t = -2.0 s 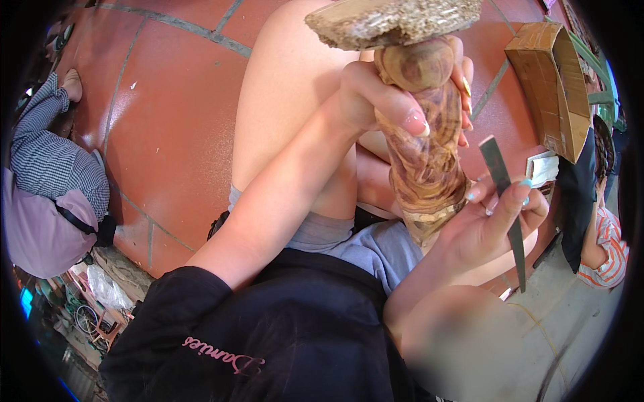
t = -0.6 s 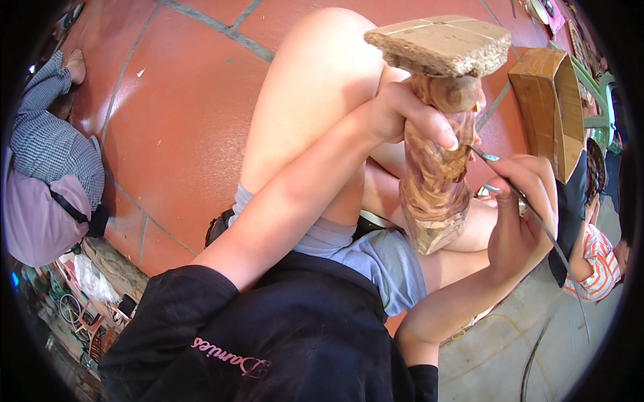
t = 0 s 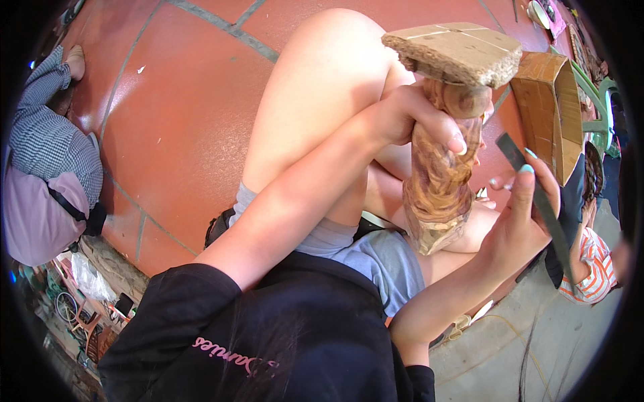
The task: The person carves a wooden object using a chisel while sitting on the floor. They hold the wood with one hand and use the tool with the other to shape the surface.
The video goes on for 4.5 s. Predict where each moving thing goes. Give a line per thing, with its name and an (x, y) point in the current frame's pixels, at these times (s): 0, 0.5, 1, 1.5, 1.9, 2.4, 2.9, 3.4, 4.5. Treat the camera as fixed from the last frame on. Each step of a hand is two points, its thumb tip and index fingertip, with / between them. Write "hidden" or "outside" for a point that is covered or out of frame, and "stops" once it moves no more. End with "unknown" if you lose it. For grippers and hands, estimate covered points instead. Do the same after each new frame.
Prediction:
flat metal chisel: (542, 203) (527, 218) (521, 213) (528, 223) (521, 214) (519, 217) (519, 218) (517, 224) (512, 221)
right hand: (524, 166)/(527, 153) (505, 162)/(504, 159) (498, 157)/(498, 156) (504, 167)/(502, 159) (503, 164)/(498, 156) (498, 168)/(496, 158) (501, 167)/(498, 158) (497, 173)/(497, 166) (495, 167)/(491, 162)

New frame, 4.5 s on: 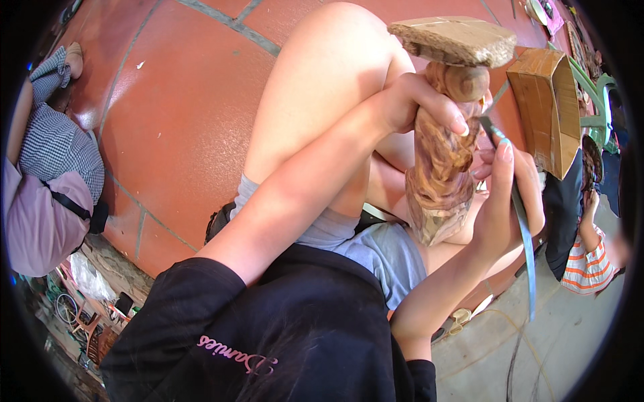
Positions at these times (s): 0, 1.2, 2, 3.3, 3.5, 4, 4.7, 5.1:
carved wooden statue: (445, 141) (463, 136) (481, 110) (475, 112) (473, 113) (472, 117) (471, 117) (466, 115)
flat metal chisel: (518, 203) (563, 187) (542, 71) (547, 50) (545, 47) (553, 59) stops
left hand: (452, 131)/(480, 101) (472, 123)/(486, 98) (484, 106)/(494, 66) (472, 110)/(490, 62) (472, 113)/(488, 64) (470, 117)/(487, 60) (472, 112)/(488, 59) (468, 109)/(484, 57)
right hand: (500, 150)/(496, 146) (556, 156)/(551, 135) (520, 85)/(512, 84) (519, 72)/(511, 66) (522, 69)/(515, 70) (518, 79)/(517, 76) (519, 79)/(516, 79) (509, 82)/(509, 75)

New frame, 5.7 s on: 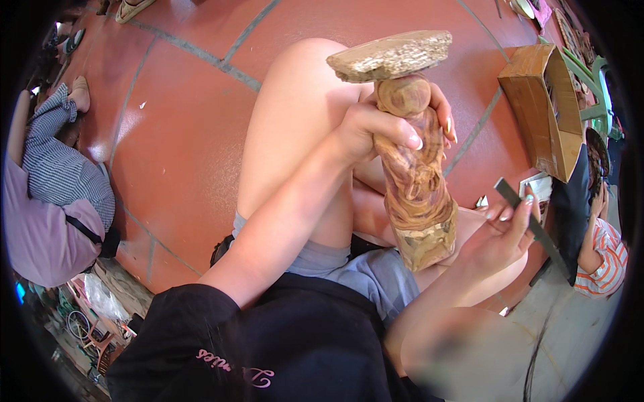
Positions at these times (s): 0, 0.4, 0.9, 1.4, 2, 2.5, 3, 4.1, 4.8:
carved wooden statue: (413, 158) (431, 177) (420, 176) (414, 167) (424, 169) (425, 171) (421, 172) (419, 176) (416, 175)
flat metal chisel: (534, 226) (516, 242) (509, 252) (499, 222) (504, 185) (508, 185) (501, 183) stops
left hand: (409, 142)/(442, 121) (422, 168)/(457, 150) (410, 171)/(451, 145) (411, 162)/(444, 114) (418, 165)/(453, 114) (416, 168)/(457, 121) (416, 170)/(457, 119) (413, 171)/(455, 124) (405, 173)/(453, 120)
right hand: (528, 204)/(525, 185) (508, 218)/(513, 210) (504, 221)/(508, 216) (490, 200)/(492, 175) (495, 141)/(484, 158) (491, 135)/(483, 157) (492, 139)/(482, 158) (484, 140)/(474, 159) (479, 137)/(474, 159)

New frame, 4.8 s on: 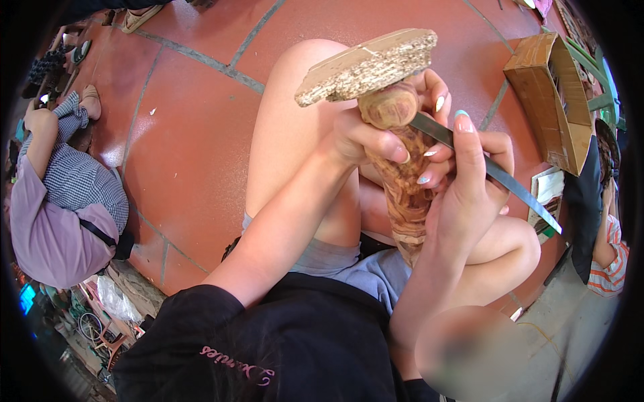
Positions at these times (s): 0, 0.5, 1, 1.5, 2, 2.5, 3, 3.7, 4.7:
carved wooden statue: (402, 161) (403, 163) (399, 164) (400, 163) (409, 164) (441, 170) (445, 197) (435, 193) (440, 196)
flat metal chisel: (491, 169) (491, 172) (489, 177) (488, 177) (497, 176) (547, 194) (532, 241) (510, 244) (511, 229)
left hand: (391, 159)/(439, 103) (391, 158)/(440, 104) (389, 160)/(437, 99) (398, 158)/(442, 101) (402, 159)/(439, 103) (429, 192)/(476, 105) (405, 215)/(474, 141) (401, 221)/(457, 149) (421, 214)/(469, 148)
right hand: (467, 118)/(464, 142) (466, 122)/(463, 145) (472, 130)/(466, 153) (466, 124)/(466, 150) (504, 135)/(484, 154) (549, 174)/(524, 154) (530, 237)/(523, 207) (498, 214)/(498, 200) (511, 206)/(500, 192)

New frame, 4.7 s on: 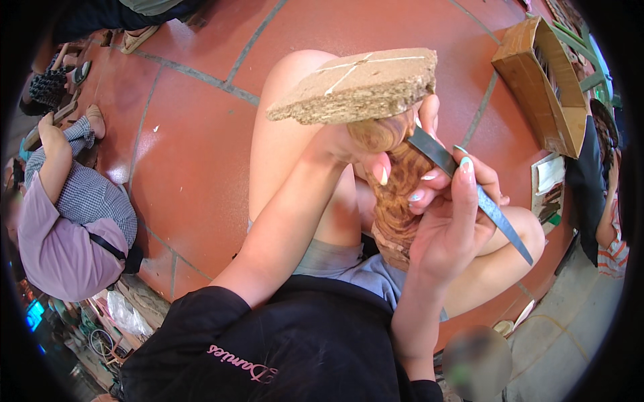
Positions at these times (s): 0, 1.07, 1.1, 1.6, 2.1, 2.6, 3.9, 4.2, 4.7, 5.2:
carved wooden statue: (396, 167) (396, 161) (389, 159) (380, 138) (390, 155) (418, 152) (453, 160) (454, 159) (454, 160) (448, 161)
flat metal chisel: (476, 192) (489, 200) (486, 198) (465, 181) (491, 183) (504, 159) (527, 145) (534, 157) (527, 166) (518, 151)
left hand: (379, 185)/(420, 122) (394, 155)/(417, 102) (392, 145)/(418, 98) (396, 94)/(393, 75) (393, 101)/(411, 86) (421, 79)/(435, 90) (448, 71)/(466, 111) (455, 70)/(469, 113) (456, 72)/(469, 108) (458, 80)/(468, 114)
right hand: (471, 169)/(459, 158) (483, 173)/(478, 154) (480, 171)/(476, 154) (457, 154)/(455, 133) (488, 159)/(476, 142) (476, 140)/(481, 131) (506, 119)/(511, 131) (497, 132)/(503, 138) (478, 131)/(489, 127) (481, 124)/(487, 124)

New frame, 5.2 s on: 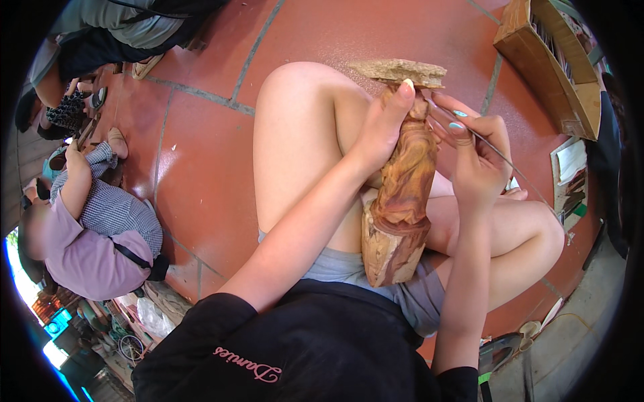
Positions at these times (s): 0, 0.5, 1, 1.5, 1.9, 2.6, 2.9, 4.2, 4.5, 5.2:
carved wooden statue: (406, 173) (408, 167) (409, 172) (404, 182) (400, 198) (399, 212) (393, 211) (381, 214) stops
flat metal chisel: (498, 153) (496, 146) (497, 147) (509, 170) (532, 157) (517, 164) (518, 216) (509, 192) (507, 185) (513, 191)
left hand: (404, 79)/(432, 114) (401, 66)/(431, 104) (403, 73)/(429, 100) (399, 77)/(429, 106) (400, 78)/(443, 113) (399, 87)/(440, 120) (396, 82)/(434, 116) (379, 94)/(416, 131) (372, 95)/(426, 134) (372, 93)/(422, 127)
right hand: (447, 125)/(455, 124) (441, 122)/(446, 122) (441, 124)/(448, 128) (436, 133)/(443, 131) (450, 133)/(451, 133) (447, 143)/(450, 146) (442, 151)/(451, 154) (429, 147)/(427, 147) (429, 151)/(429, 147) (430, 147)/(427, 139)

